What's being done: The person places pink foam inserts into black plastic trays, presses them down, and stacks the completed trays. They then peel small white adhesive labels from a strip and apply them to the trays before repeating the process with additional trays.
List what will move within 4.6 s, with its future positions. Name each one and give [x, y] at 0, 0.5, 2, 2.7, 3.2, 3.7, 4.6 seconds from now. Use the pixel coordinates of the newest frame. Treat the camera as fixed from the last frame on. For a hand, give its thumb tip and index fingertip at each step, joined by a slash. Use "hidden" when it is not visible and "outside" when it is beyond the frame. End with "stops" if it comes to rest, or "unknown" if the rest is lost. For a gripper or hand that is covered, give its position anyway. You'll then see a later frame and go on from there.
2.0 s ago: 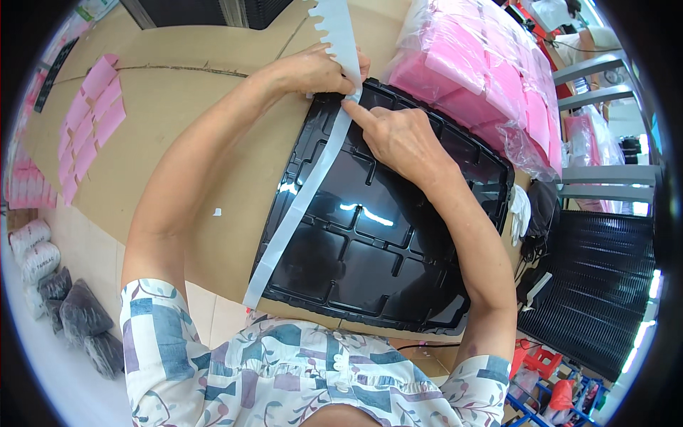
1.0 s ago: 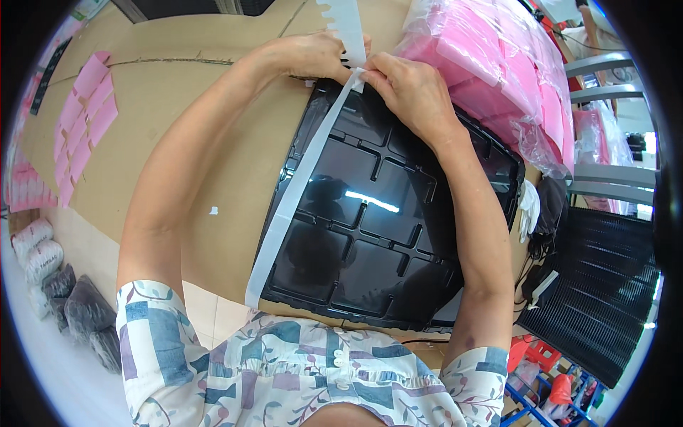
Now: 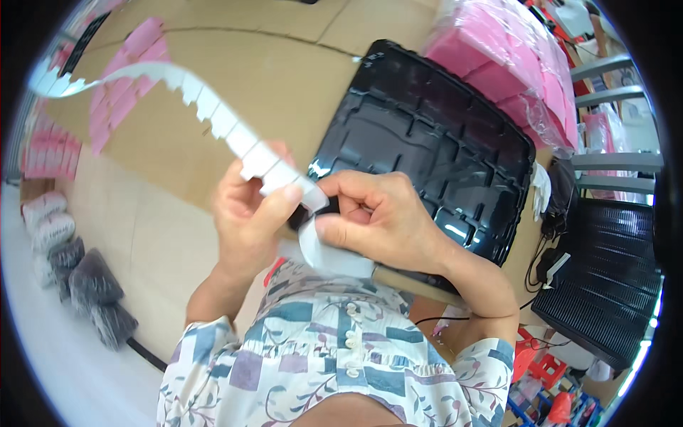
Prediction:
white notched label strip: [197, 94] [231, 192] [203, 172] [334, 167] [326, 156] [320, 162] [337, 184]
small white adhesive label: hidden [304, 309] [502, 202] [507, 149] [506, 147] [505, 150] hidden
left hand: [291, 193]/[281, 163] [259, 319]/[298, 230] [382, 278]/[382, 268] [426, 246]/[425, 238] [421, 232]/[420, 221] [420, 232]/[418, 224] [421, 240]/[419, 231]
right hand: [322, 227]/[323, 203] [316, 296]/[314, 313] [509, 208]/[506, 206] [511, 143]/[514, 142] [511, 145]/[512, 144] [509, 148]/[514, 146] [545, 153]/[539, 155]

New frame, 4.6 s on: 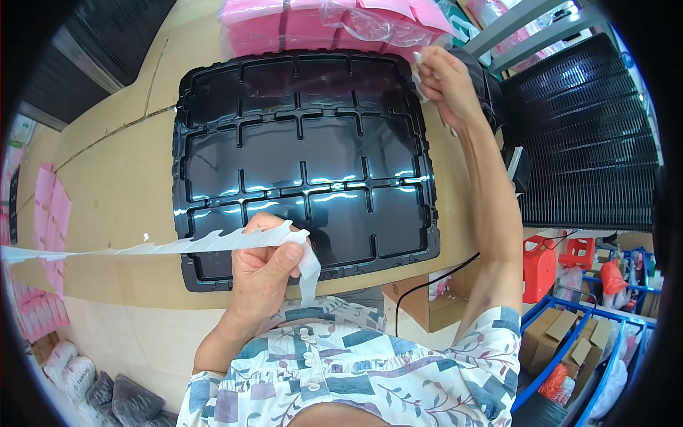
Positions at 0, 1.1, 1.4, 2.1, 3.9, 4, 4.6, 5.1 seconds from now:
white notched label strip: [176, 247] [144, 248] [148, 275] [241, 293] [238, 291] [238, 291] [242, 296] [251, 297]
small white adhesive label: hidden [308, 230] [413, 205] [399, 206] [399, 212] stops
left hand: [293, 246]/[290, 236] [289, 239]/[302, 242] [297, 268]/[300, 263] [333, 271]/[332, 271] [327, 268]/[324, 265] stops
right hand: [419, 60]/[414, 65] [318, 258]/[318, 258] [419, 229]/[418, 224] [410, 215]/[417, 207] [417, 219]/[419, 213] [417, 219]/[418, 213] [418, 227]/[420, 222] [412, 225]/[415, 218]

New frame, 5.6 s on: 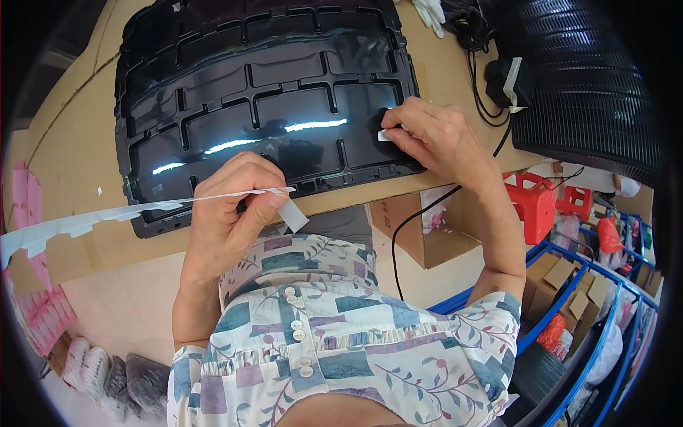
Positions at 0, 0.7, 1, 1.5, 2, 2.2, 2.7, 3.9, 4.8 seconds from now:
white notched label strip: [133, 210] [88, 216] [28, 271] stops
left hand: [287, 194]/[280, 195] [169, 244]/[176, 229] [95, 268]/[87, 264] unknown
right hand: [391, 132]/[396, 126] [476, 215]/[471, 217] [448, 203]/[450, 203] [499, 193]/[492, 196] outside outside unknown

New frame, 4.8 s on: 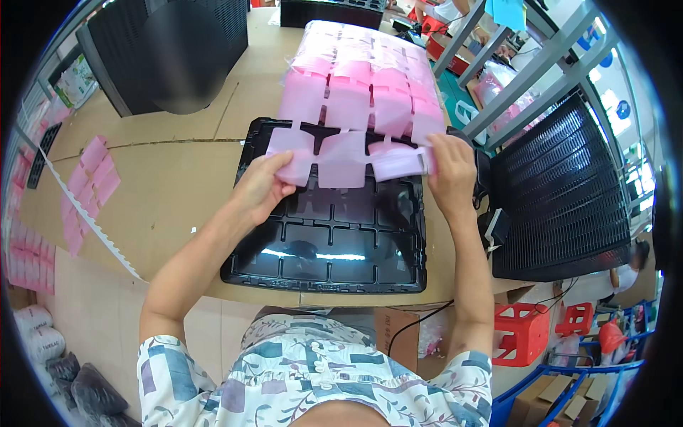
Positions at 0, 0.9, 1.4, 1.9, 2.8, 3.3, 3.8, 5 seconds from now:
pink foam insert sheet: [352, 112] [340, 203] [331, 221] [328, 223] [326, 225] [331, 226] [330, 226] [333, 217]
left hand: [292, 150]/[298, 152] [253, 229]/[252, 206] [238, 242]/[243, 233] [241, 244]/[245, 234] [244, 242]/[247, 232] [241, 242]/[243, 234] [242, 258]/[246, 240] [259, 227]/[274, 206]
right hand: [430, 154]/[430, 135] [426, 230]/[416, 233] [412, 250]/[422, 236] [411, 246]/[421, 234] [415, 245]/[422, 239] [413, 246]/[420, 241] [409, 260]/[420, 245] [404, 235]/[402, 213]

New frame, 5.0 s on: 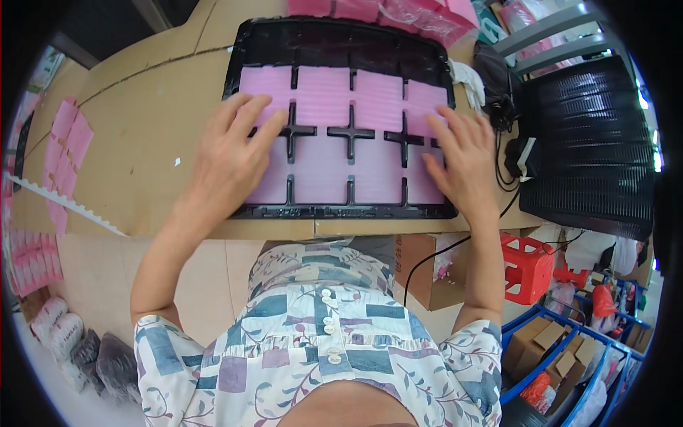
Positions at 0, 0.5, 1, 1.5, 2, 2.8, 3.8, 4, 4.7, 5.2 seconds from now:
black plastic tray: [344, 112] [344, 112] [344, 112] [344, 112] [344, 112] [344, 112] [344, 112] [344, 112] [329, 107] [336, 152]
pink foam insert sheet: [348, 128] [346, 134] [346, 131] [345, 112] [346, 108] [347, 112] [345, 108] [345, 106] [329, 105] [338, 148]
left hand: [258, 145]/[276, 118] [247, 115]/[259, 102] [324, 134]/[345, 103] [338, 116]/[349, 71] [297, 96]/[297, 48] [270, 60]/[271, 39] [274, 60]/[273, 42] [286, 61]/[288, 42] [235, 120]/[216, 111] [198, 212]/[206, 175]
right hand: [434, 153]/[434, 127] [428, 145]/[425, 126] [429, 99]/[430, 96] [429, 46]/[431, 43] [399, 92]/[413, 65] [432, 72]/[433, 57] [432, 84]/[431, 69] [426, 78]/[429, 62] [381, 211]/[385, 191] [392, 290]/[395, 272]

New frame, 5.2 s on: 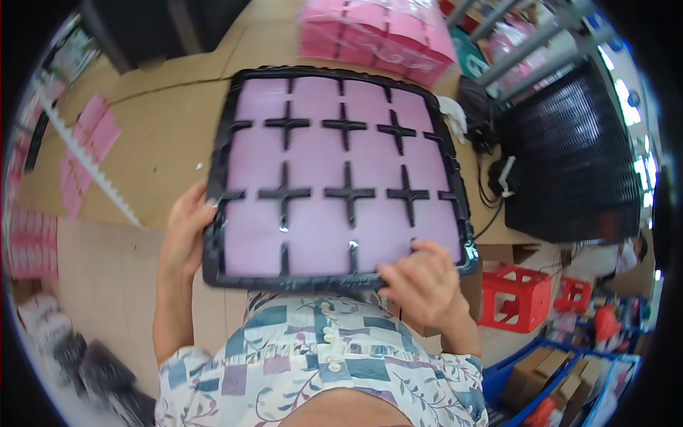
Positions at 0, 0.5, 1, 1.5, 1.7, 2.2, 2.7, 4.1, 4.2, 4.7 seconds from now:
white notched label strip: [83, 158] [83, 158] [83, 158] [83, 158] [83, 158] [93, 136] [126, 183] [159, 173] [157, 178] [187, 176]
black plastic tray: [339, 165] [549, 143] [644, 197] [631, 139] [629, 135] hidden hidden hidden hidden hidden
pink foam insert sheet: [341, 162] [534, 130] hidden hidden hidden hidden hidden hidden hidden hidden
small white adhesive label: hidden hidden hidden hidden hidden hidden [219, 227] [242, 206] [239, 207] [266, 205]
left hand: [220, 197]/[228, 173] [405, 113]/[404, 69] [635, 173]/[630, 176] [323, 176]/[330, 161] [177, 181]/[175, 167] [134, 196]/[134, 181] [161, 193]/[168, 174] [231, 193]/[234, 188] [228, 194]/[231, 189] [235, 240]/[242, 224]
right hand: [385, 286]/[388, 265] [527, 280]/[536, 278] [635, 226]/[644, 226] [638, 187]/[639, 176] [639, 190]/[638, 178] [419, 198]/[412, 185] [227, 233]/[218, 219] [251, 212]/[249, 214] [249, 220]/[246, 222] [267, 196]/[274, 191]

